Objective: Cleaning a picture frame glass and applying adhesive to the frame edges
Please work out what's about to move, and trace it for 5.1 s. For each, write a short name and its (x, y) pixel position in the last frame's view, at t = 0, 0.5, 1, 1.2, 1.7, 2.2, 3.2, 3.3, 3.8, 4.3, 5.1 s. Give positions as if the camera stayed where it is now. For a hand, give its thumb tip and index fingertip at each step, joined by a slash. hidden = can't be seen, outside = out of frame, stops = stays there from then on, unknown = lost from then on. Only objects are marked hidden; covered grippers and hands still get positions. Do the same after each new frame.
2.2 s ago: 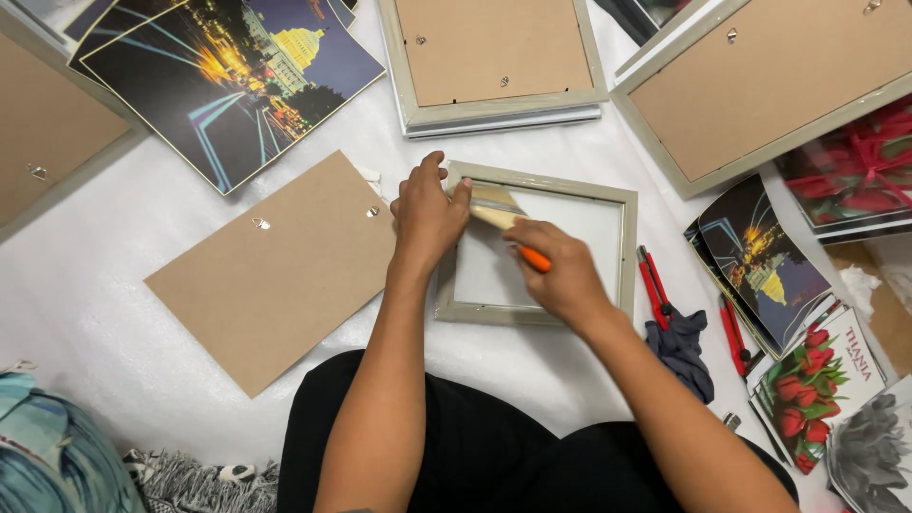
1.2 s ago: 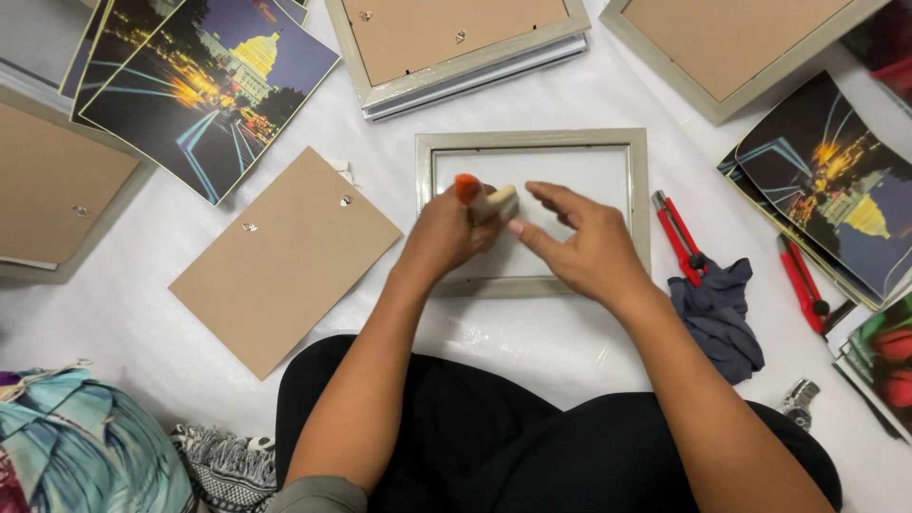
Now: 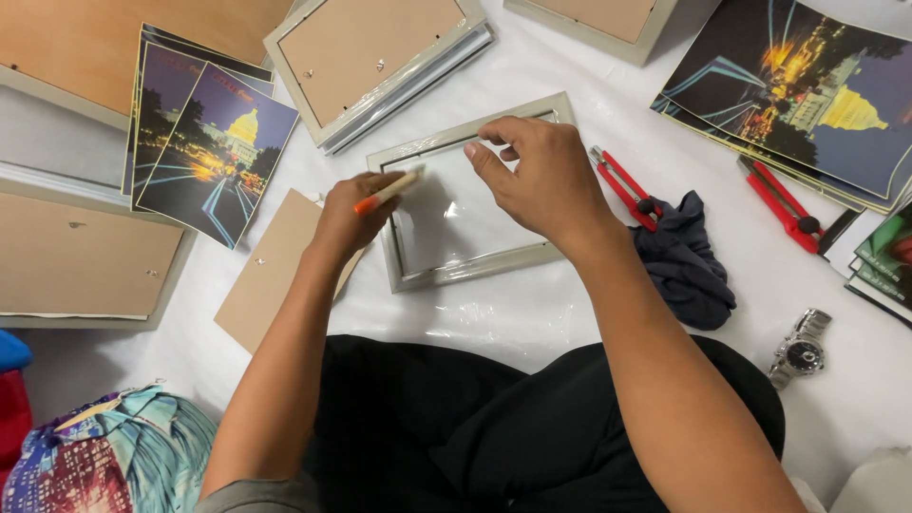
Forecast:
wooden paintbrush with orange tip: (396, 190) (422, 212) (455, 205) (439, 161) (466, 151) (504, 136) (463, 212) (434, 222) (442, 215) (458, 208) (503, 163)
left hand: (403, 217)/(409, 189) (430, 233)/(438, 209) (461, 219)/(469, 201) (443, 180)/(451, 160) (465, 175)/(475, 154) (509, 150)/(498, 146) (475, 217)/(463, 199) (447, 226)/(434, 207) (461, 216)/(444, 194) (468, 211)/(451, 191) (515, 166)/(499, 153)
right hand: (472, 145)/(481, 139) (474, 142)/(482, 135) (477, 140)/(486, 134) (487, 135)/(492, 131) (519, 107)/(518, 112) (540, 89)/(541, 90) (524, 122)/(523, 125) (525, 123)/(524, 125) (532, 120)/(531, 127) (528, 114)/(523, 122) (529, 115)/(521, 126)

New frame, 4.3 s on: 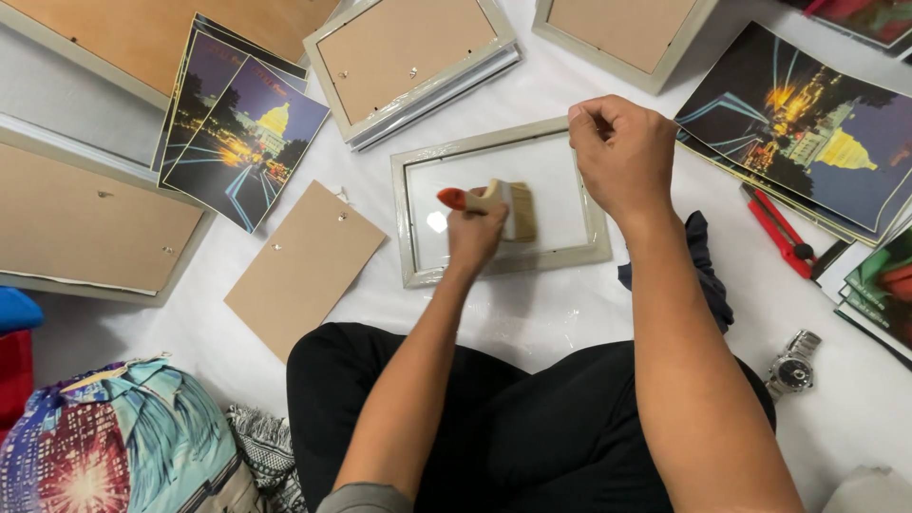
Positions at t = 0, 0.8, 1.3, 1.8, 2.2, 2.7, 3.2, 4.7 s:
wooden paintbrush with orange tip: (492, 205) (537, 168) (415, 164) (526, 143) (384, 167) (428, 224) (431, 202) (520, 189)
left hand: (502, 208)/(486, 190) (549, 171)/(534, 158) (431, 163)/(417, 161) (542, 148)/(525, 138) (395, 166)/(384, 173) (431, 237)/(434, 219) (435, 216)/(440, 195) (524, 201)/(533, 178)
right hand: (580, 114)/(572, 122) (580, 115)/(571, 125) (586, 104)/(574, 115) (610, 92)/(595, 99) (603, 94)/(588, 101) (589, 109)/(577, 119) (585, 111)/(572, 122) (599, 99)/(586, 113)

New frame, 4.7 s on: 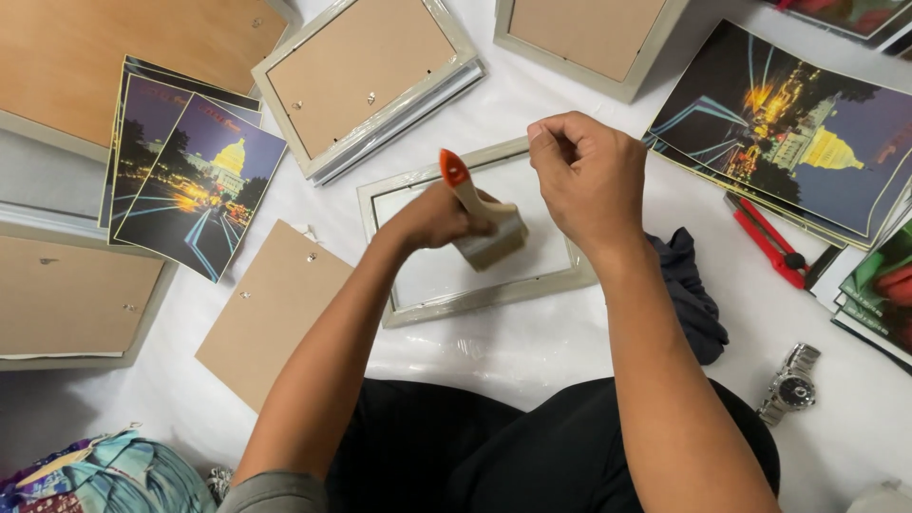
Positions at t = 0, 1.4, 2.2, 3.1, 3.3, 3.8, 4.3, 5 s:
wooden paintbrush with orange tip: (480, 217) (379, 203) (430, 232) (444, 243) (455, 211) (486, 228) (520, 213) (549, 190)
left hand: (486, 230)/(493, 202) (406, 193)/(387, 163) (435, 251)/(432, 215) (385, 221)/(360, 197) (395, 232)/(366, 205) (392, 219)/(363, 199) (388, 216)/(362, 199) (375, 205)/(344, 187)
right hand: (540, 135)/(529, 149) (462, 188)/(478, 162) (428, 267)/(426, 220) (454, 257)/(444, 233) (459, 236)/(450, 213) (490, 254)/(481, 231) (528, 226)/(521, 202) (550, 186)/(555, 171)

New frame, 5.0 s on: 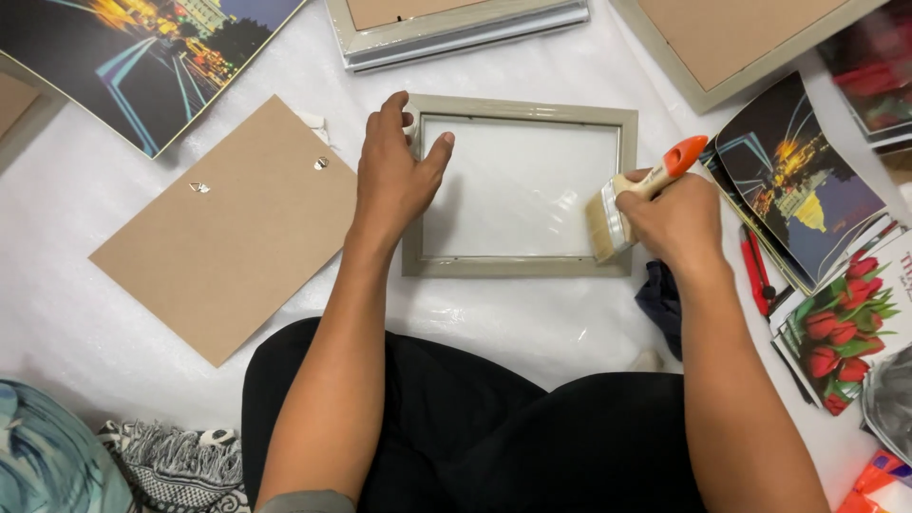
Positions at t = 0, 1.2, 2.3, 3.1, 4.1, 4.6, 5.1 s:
wooden paintbrush with orange tip: (631, 198) (482, 196) (675, 303) (700, 319) stops
small white tissue: (316, 128) (316, 128) (316, 128) (316, 128) (339, 155) (540, 299) (532, 295)
brown frame backing board: (232, 228) (232, 228) (232, 228) (173, 289) (177, 334) (204, 350) (204, 350)
left hand: (444, 138)/(400, 95) (401, 92)/(383, 80) (239, 111)/(190, 97) (355, 265)/(314, 203) (313, 136)/(309, 135) (520, 277)/(509, 269) (540, 311)/(528, 287)
right hand: (635, 195)/(635, 180) (484, 200)/(478, 174) (658, 277)/(684, 259) (600, 314)/(597, 296) (564, 276)/(559, 259) (563, 327)/(557, 286) (558, 287)/(549, 286)

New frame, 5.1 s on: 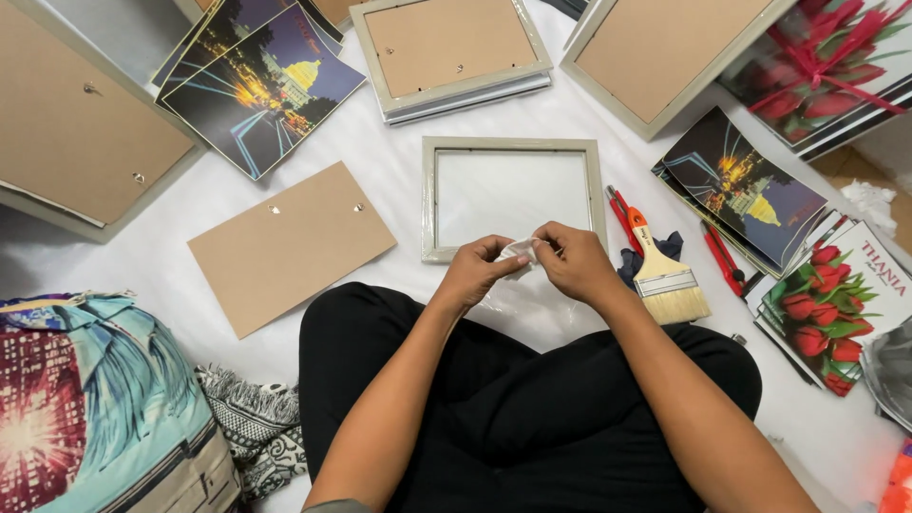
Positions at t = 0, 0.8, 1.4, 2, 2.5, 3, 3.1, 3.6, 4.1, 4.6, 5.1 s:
small white tissue: (520, 254) (519, 256) (512, 253) (522, 243) (525, 244) (511, 249) (519, 248) (531, 254) (520, 245) (527, 241) (529, 235)
left hand: (525, 261)/(518, 250) (515, 252)/(513, 267) (505, 233)/(505, 255) (517, 246)/(514, 246) (507, 243)/(509, 231) (501, 242)/(502, 241) (503, 242)/(504, 243) (528, 264)/(522, 257) (518, 250)/(509, 243) (526, 264)/(510, 229) (527, 256)/(523, 239)
right hand: (539, 244)/(533, 247) (528, 251)/(519, 242) (531, 250)/(506, 241) (528, 248)/(528, 246) (533, 241)/(532, 235) (514, 257)/(524, 220) (513, 260)/(519, 228) (537, 245)/(539, 228) (521, 256)/(519, 250) (532, 242)/(530, 247) (522, 244)/(526, 245)

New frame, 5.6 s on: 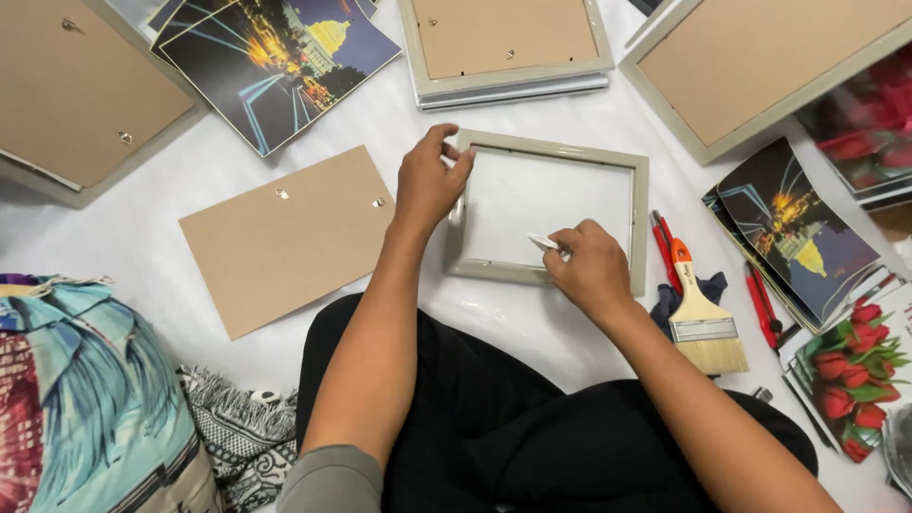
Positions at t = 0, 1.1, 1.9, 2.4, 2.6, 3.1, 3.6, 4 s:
small white tissue: (544, 244) (473, 142) (467, 225) (475, 158) (476, 139) (474, 223) stops
left hand: (470, 158)/(452, 136) (453, 180)/(447, 154) (458, 187)/(447, 159) stops
right hand: (555, 253)/(553, 243) (472, 181)/(474, 151) (477, 262)/(468, 230) (482, 191)/(475, 161) (483, 170)/(477, 141) (489, 258)/(476, 224) (474, 266)/(470, 231) (472, 260)/(470, 225)

